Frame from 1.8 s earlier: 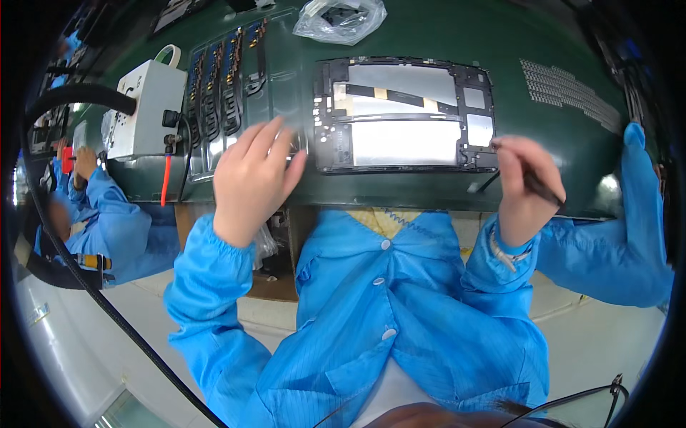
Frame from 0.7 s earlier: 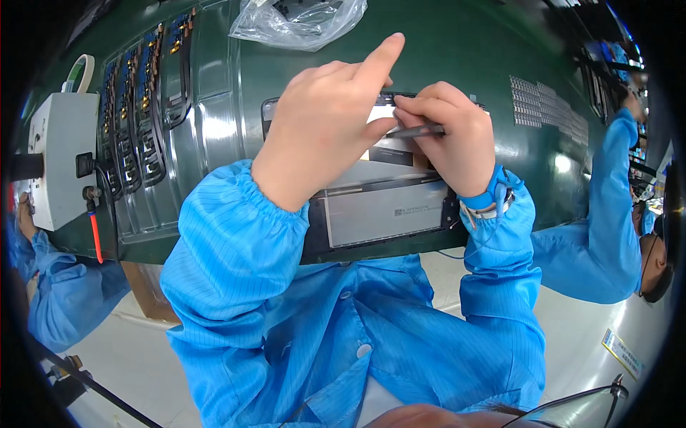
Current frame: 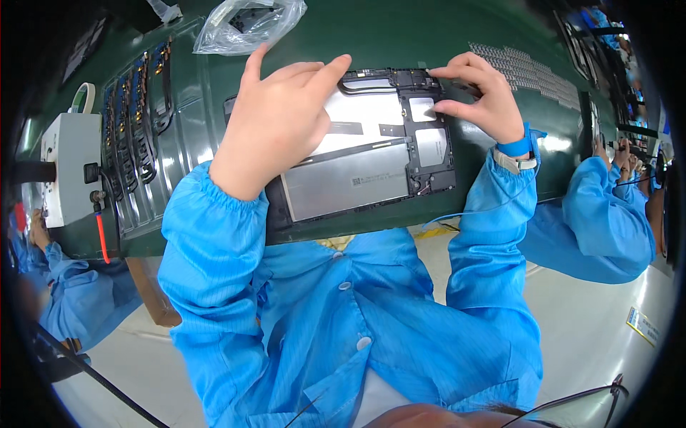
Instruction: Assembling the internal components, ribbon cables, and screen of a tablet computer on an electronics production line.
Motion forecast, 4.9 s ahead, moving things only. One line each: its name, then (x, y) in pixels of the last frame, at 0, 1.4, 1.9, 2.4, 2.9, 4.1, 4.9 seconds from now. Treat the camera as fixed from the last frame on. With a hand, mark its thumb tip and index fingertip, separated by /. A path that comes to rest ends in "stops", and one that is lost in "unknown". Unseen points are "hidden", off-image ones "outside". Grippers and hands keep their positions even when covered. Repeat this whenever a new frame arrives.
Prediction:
open tablet with silver battery: (348, 148) (359, 149) (361, 146) (341, 152) (325, 153) (405, 269) (330, 160)
black tweezers: hidden (439, 77) (443, 77) (390, 89) (370, 92) hidden (379, 65)
left hand: (307, 98)/(348, 63) (331, 105)/(340, 99) (351, 106)/(370, 99) (342, 257)/(372, 240) (338, 232)/(362, 208) (418, 285)/(452, 282) (393, 187)/(395, 162)
right hand: (444, 95)/(436, 76) (429, 85)/(433, 68) (433, 83)/(434, 67) (417, 80)/(375, 61) (389, 89)/(352, 75) (594, 172)/(602, 146) (400, 73)/(372, 51)

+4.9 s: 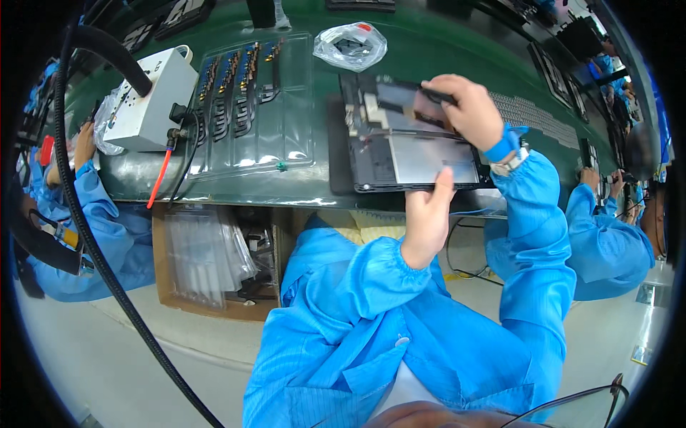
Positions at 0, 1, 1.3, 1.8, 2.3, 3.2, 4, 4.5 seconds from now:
open tablet with silver battery: (413, 134) (445, 100) (447, 60) (433, 19) (431, 2) outside stops
black tweezers: (434, 95) hidden hidden hidden (425, 29) (393, 91) (392, 83) (386, 84)
left hand: (443, 170)/(443, 157) (412, 187)/(399, 138) (394, 83)/(385, 62) (364, 80)/(352, 64) (365, 81)/(357, 69) (389, 71)/(404, 69) (394, 72)/(408, 67) (396, 72)/(404, 68)
right hand: (448, 102)/(431, 86) (463, 147)/(451, 123) (458, 102)/(449, 80) (441, 53)/(438, 36) (430, 37)/(429, 22) (399, 100)/(395, 87) (408, 99)/(405, 90) (409, 102)/(405, 95)

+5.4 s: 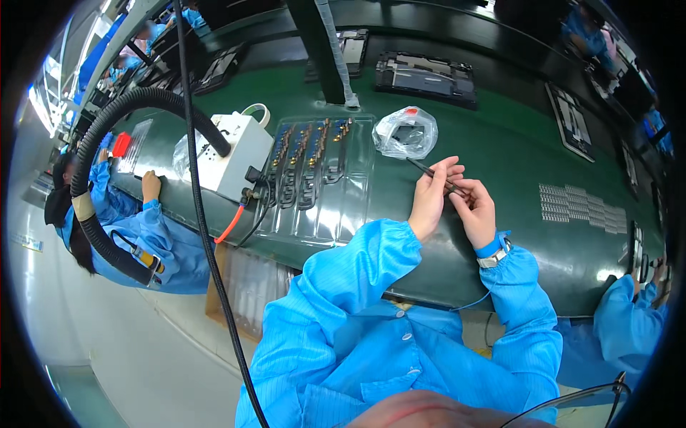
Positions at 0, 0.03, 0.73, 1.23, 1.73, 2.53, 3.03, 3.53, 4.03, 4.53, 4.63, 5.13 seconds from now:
left hand: (443, 163)/(456, 159) (441, 162)/(455, 158) (441, 163)/(458, 163) (442, 164)/(459, 163) (442, 165)/(458, 162) (447, 167)/(461, 160) (453, 171)/(465, 164) (449, 167)/(462, 165) (446, 167)/(461, 163) (445, 168)/(460, 162) (447, 169)/(461, 162) (455, 177)/(463, 162)
right hand: (460, 187)/(456, 184) (458, 191)/(454, 186) (452, 195)/(455, 185) (452, 195)/(451, 185) (457, 189)/(456, 183) (459, 193)/(456, 188) (457, 190)/(458, 185) (458, 193)/(459, 186) (456, 191)/(458, 181) (448, 197)/(449, 184) stops

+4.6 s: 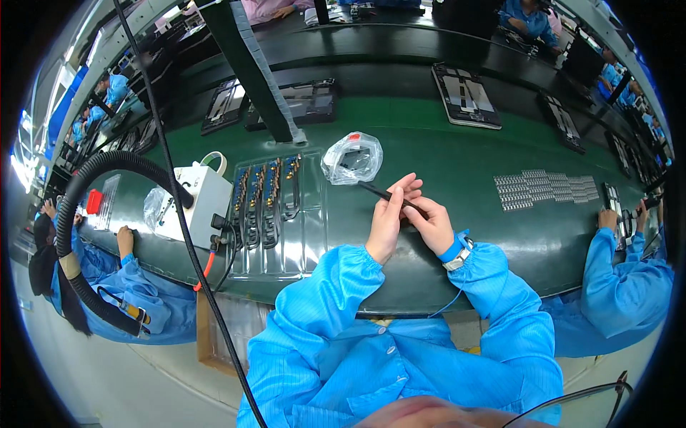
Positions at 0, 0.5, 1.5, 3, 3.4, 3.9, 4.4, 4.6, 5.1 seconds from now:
open tablet with silver battery: (466, 96) (466, 96) (466, 96) (466, 96) (466, 96) (466, 96) (389, 91) (396, 80) (444, 95)
black tweezers: (390, 198) (390, 193) (398, 172) (439, 183) (441, 180) (439, 179) (523, 196) (522, 196) (548, 199)
left hand: (394, 185)/(409, 175) (404, 191)/(411, 175) (378, 195)/(363, 176) (400, 188)/(394, 182) (403, 186)/(402, 182) (403, 182)/(404, 176) (411, 102)/(404, 109) (397, 89)/(389, 104) (419, 99)/(412, 97)
right hand: (403, 213)/(401, 199) (405, 212)/(402, 203) (378, 177)/(375, 167) (426, 182)/(424, 175) (434, 180)/(429, 173) (438, 177)/(432, 171) (519, 192)/(516, 187) (516, 194)/(514, 187) (547, 198)/(544, 191)

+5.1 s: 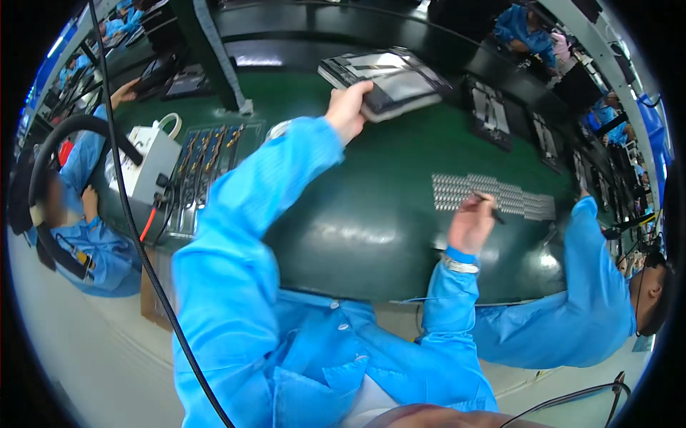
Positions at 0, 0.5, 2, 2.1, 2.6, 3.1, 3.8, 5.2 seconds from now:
open tablet with silver battery: (384, 82) (324, 225) stops
black tweezers: (489, 208) (394, 271) (363, 210) (380, 178) (370, 182) (370, 184) (367, 185) (373, 176)
left hand: (364, 84)/(362, 81) (280, 223)/(274, 194) (227, 234)/(233, 208) (299, 223)/(298, 203) (331, 196)/(328, 177) (328, 196)/(332, 177) unknown
right hand: (487, 206)/(486, 198) (395, 276)/(390, 263) (322, 205)/(317, 195) (352, 181)/(350, 172) (352, 185)/(352, 179) (351, 186)/(354, 179) (350, 187)/(352, 180) (355, 181)/(354, 176)

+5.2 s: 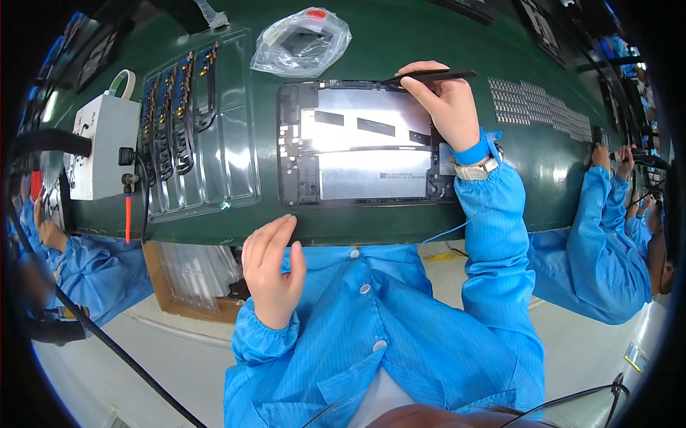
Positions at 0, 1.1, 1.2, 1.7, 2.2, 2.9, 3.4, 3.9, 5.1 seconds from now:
black tweezers: (431, 76) (518, 198) (511, 221) (502, 255) (397, 244) (391, 285) (344, 289) (342, 288) (355, 307)
black ribbon cable with gold contacts: (208, 86) (208, 86) (206, 86) (196, 86) (344, 233) (357, 234) (318, 268) (312, 271) (308, 262)
left hand: (292, 243)/(290, 220) (187, 82)/(184, 71) (197, 62)/(197, 57) (179, 67)/(177, 60) (332, 296)/(346, 286) (341, 267)/(343, 259) (223, 283)/(218, 281) (247, 276)/(238, 259) (293, 273)/(286, 272)
right hand: (407, 83)/(402, 76) (492, 200)/(493, 190) (486, 221)/(488, 212) (475, 240)/(470, 244) (348, 253)/(332, 240) (357, 271)/(348, 255) (332, 281)/(305, 274) (319, 290)/(304, 283) (307, 290)/(304, 283)

